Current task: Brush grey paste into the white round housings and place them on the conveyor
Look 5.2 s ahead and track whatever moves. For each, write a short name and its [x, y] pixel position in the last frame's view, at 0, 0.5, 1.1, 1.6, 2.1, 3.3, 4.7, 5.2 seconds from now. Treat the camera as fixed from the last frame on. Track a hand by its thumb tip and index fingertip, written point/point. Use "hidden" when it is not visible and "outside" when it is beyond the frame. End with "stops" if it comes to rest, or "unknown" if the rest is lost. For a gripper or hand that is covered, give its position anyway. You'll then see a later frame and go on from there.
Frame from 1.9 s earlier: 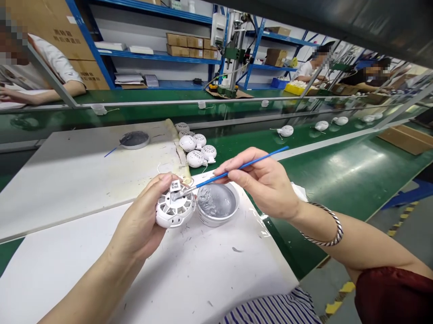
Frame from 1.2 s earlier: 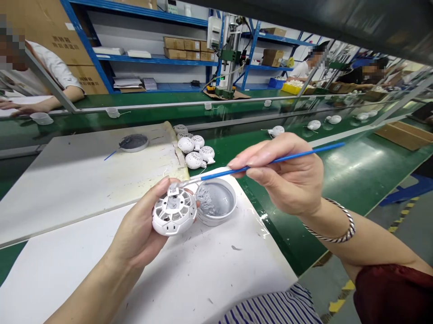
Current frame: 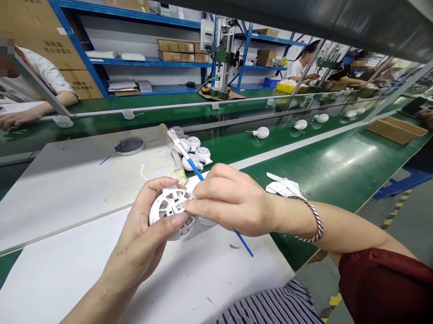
blue paintbrush: [204, 183] [240, 177] [256, 179] [240, 183] [237, 185] [239, 169] [230, 183] [293, 153]
white round housing: [189, 162] [189, 162] [189, 162] [176, 155] [168, 187] [165, 208] [174, 211] hidden
right hand: [198, 202]/[194, 207] [237, 186]/[220, 185] [250, 184]/[249, 180] [235, 188]/[233, 184] [232, 190]/[231, 187] [246, 162]/[247, 166] [223, 187]/[226, 184] [293, 150]/[296, 150]

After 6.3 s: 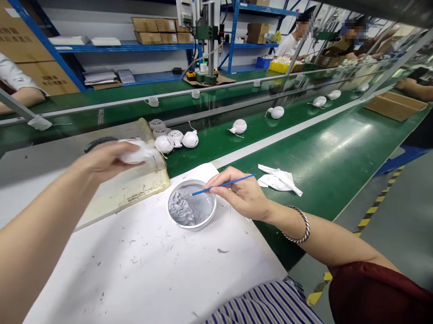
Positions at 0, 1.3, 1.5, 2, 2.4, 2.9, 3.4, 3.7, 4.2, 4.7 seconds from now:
blue paintbrush: [219, 185] [219, 163] [221, 164] [206, 143] [142, 125] [163, 178] [178, 191] [202, 185] [266, 156] [238, 189]
white round housing: [135, 151] [127, 211] [133, 222] [127, 222] [128, 222] [118, 226] [124, 223] [116, 221] [68, 205] hidden
left hand: [140, 149]/[137, 144] [127, 216]/[135, 186] [134, 221]/[133, 193] [123, 192]/[130, 195] [125, 192]/[131, 195] [113, 193]/[124, 198] [122, 220]/[123, 197] [122, 220]/[109, 201] [76, 197]/[47, 189] [112, 158]/[105, 148]
right hand: [212, 191]/[211, 189] [228, 155]/[232, 160] [230, 156]/[233, 160] [218, 132]/[223, 137] [160, 104]/[165, 116] [163, 169]/[173, 171] [166, 197]/[173, 194] [190, 186]/[195, 188] [259, 153]/[266, 154] [232, 194]/[233, 191]

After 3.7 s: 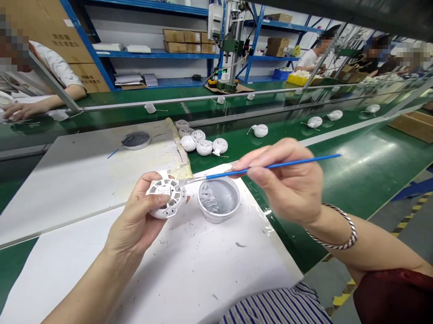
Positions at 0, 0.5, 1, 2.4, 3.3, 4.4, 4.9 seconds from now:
blue paintbrush: [260, 168] [312, 152] [270, 184] [250, 175] [216, 136] [257, 174] [288, 173]
white round housing: [166, 197] [126, 181] hidden hidden hidden hidden hidden
white round housing: [204, 147] [204, 147] [204, 147] [168, 184] [176, 194] [178, 192] outside
left hand: [172, 197]/[159, 181] [131, 175]/[112, 166] [154, 148]/[148, 139] [158, 165]/[166, 165] [166, 169]/[176, 169] [183, 187]/[181, 175] outside
right hand: [249, 168]/[253, 171] [304, 149]/[313, 150] [264, 188]/[266, 185] [250, 172]/[252, 174] [229, 122]/[233, 131] [246, 172]/[251, 174] unknown

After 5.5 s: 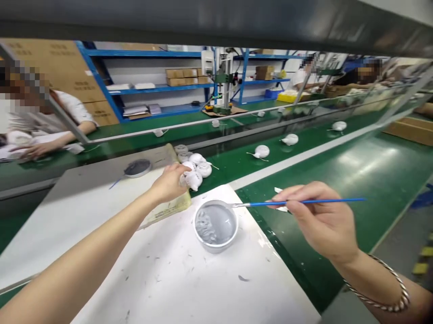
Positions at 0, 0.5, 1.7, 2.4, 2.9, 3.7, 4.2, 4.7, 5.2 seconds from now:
blue paintbrush: [296, 202] [265, 210] [244, 199] [238, 167] [207, 190] [223, 207] [301, 194] [271, 206] [242, 206]
white round housing: [193, 179] [182, 168] [161, 221] [169, 227] [173, 230] [175, 235] hidden hidden hidden
white round housing: [204, 168] [204, 168] [204, 168] [204, 168] [204, 168] [204, 168] [204, 168] [204, 168] [193, 176]
left hand: [184, 187]/[189, 173] [185, 166]/[185, 160] [155, 206]/[164, 202] [163, 209]/[170, 204] [165, 211]/[176, 205] [176, 239]/[176, 216] unknown
right hand: [289, 201]/[294, 204] [257, 213]/[259, 211] [248, 193]/[251, 196] [243, 159]/[248, 163] [212, 181]/[218, 182] [216, 207]/[223, 207] [293, 191]/[296, 190] [265, 208]/[269, 208] [235, 212]/[235, 210]

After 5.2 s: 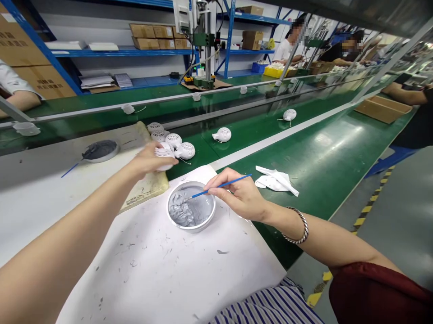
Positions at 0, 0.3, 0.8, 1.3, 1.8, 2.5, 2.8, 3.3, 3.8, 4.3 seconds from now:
blue paintbrush: [218, 186] [216, 183] [219, 184] [225, 172] [217, 167] [175, 177] [182, 212] hidden [122, 230] [160, 205]
white round housing: [164, 157] [97, 170] [118, 208] [112, 211] [118, 222] [125, 232] [124, 234] [125, 246] [119, 318] [117, 256]
left hand: [176, 161]/[165, 150] [86, 162]/[104, 156] [138, 213]/[128, 178] [122, 201]/[118, 184] [106, 188]/[129, 194] [117, 196]/[143, 201] [117, 197]/[145, 202] [120, 202]/[150, 209] [104, 232]/[171, 241] [131, 250]/[144, 204]
right hand: [210, 192]/[210, 191] [215, 180]/[217, 181] [218, 180]/[222, 181] [229, 166]/[234, 167] [226, 158]/[230, 162] [172, 170]/[185, 170] [173, 221]/[164, 228] [188, 217]/[180, 222] [140, 287]/[116, 293] [145, 233]/[149, 232]

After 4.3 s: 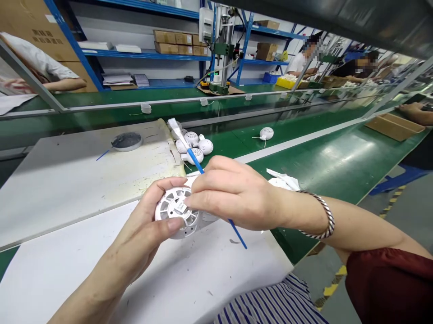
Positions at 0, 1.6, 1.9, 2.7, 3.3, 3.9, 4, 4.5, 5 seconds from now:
blue paintbrush: [206, 180] [275, 189] [253, 180] [238, 180] [246, 171] [242, 160] [244, 146] [212, 154] [220, 166]
white round housing: [196, 156] [196, 156] [197, 156] [183, 165] [157, 181] [159, 193] [162, 195] [167, 198] [169, 197]
right hand: [200, 197]/[194, 202] [260, 187]/[247, 179] [246, 184]/[241, 182] [231, 183]/[231, 184] [243, 170]/[242, 171] [252, 152]/[251, 156] [252, 140]/[251, 144] [212, 145]/[216, 149] [209, 166]/[215, 169]

